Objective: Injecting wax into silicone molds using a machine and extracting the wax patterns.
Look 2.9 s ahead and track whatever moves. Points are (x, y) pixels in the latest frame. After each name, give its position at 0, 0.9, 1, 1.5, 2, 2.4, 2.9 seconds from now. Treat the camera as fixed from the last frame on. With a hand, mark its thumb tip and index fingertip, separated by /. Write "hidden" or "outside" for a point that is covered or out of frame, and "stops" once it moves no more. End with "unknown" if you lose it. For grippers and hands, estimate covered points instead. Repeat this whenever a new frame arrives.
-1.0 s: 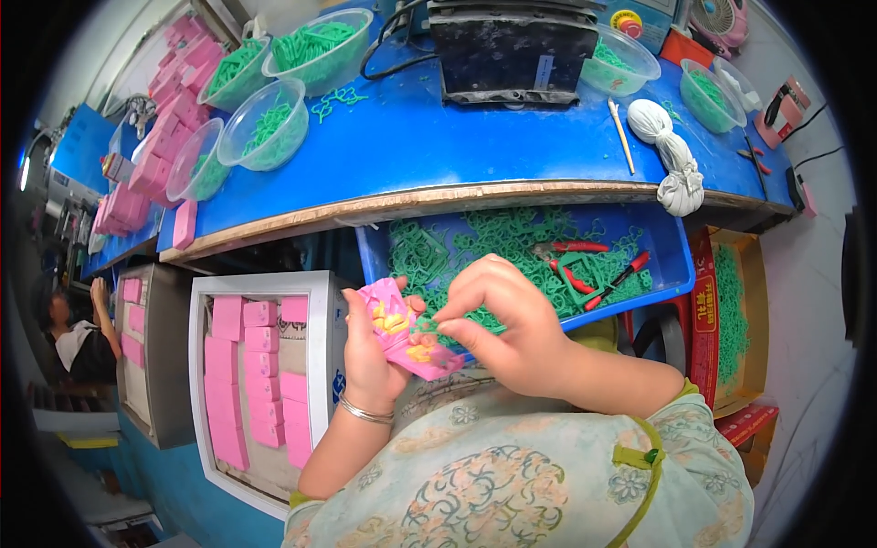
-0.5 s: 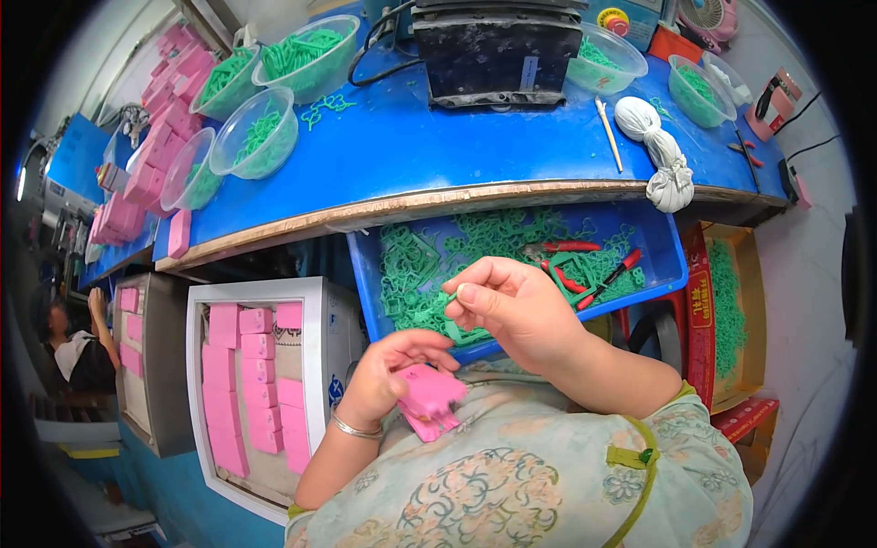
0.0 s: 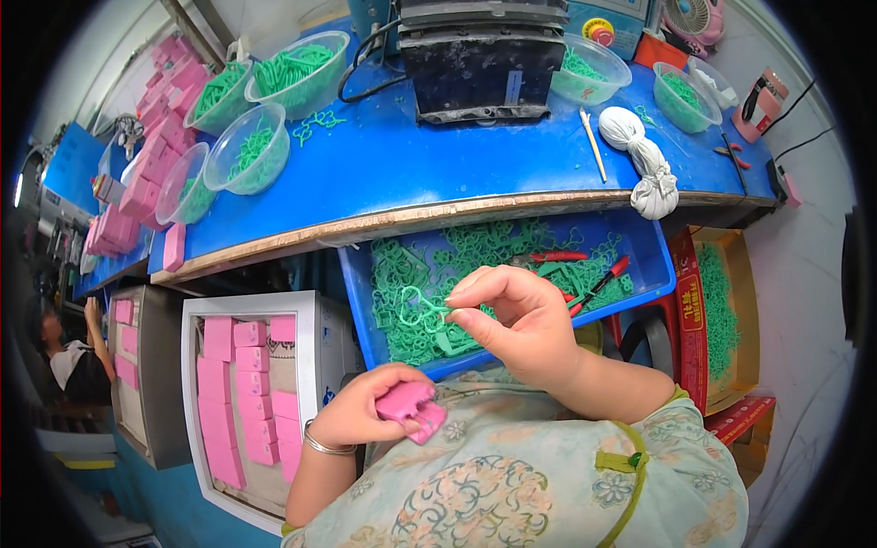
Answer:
pink silicone mold: (412, 408) (401, 371) (392, 368) (422, 351) (429, 359) (428, 353) (422, 369)
green wax pattern: (422, 308) (548, 120) hidden hidden hidden hidden hidden
left hand: (420, 431)/(426, 389) (392, 371)/(392, 343) (387, 368)/(389, 340) (427, 346)/(415, 317) (429, 359)/(433, 327) (418, 351)/(412, 339) (408, 351)/(420, 342)
right hand: (458, 320)/(450, 304) (578, 158)/(586, 153) (616, 86)/(620, 83) (454, 324)/(469, 306) (438, 340)/(442, 320) (430, 348)/(437, 336) (435, 381)/(445, 361)

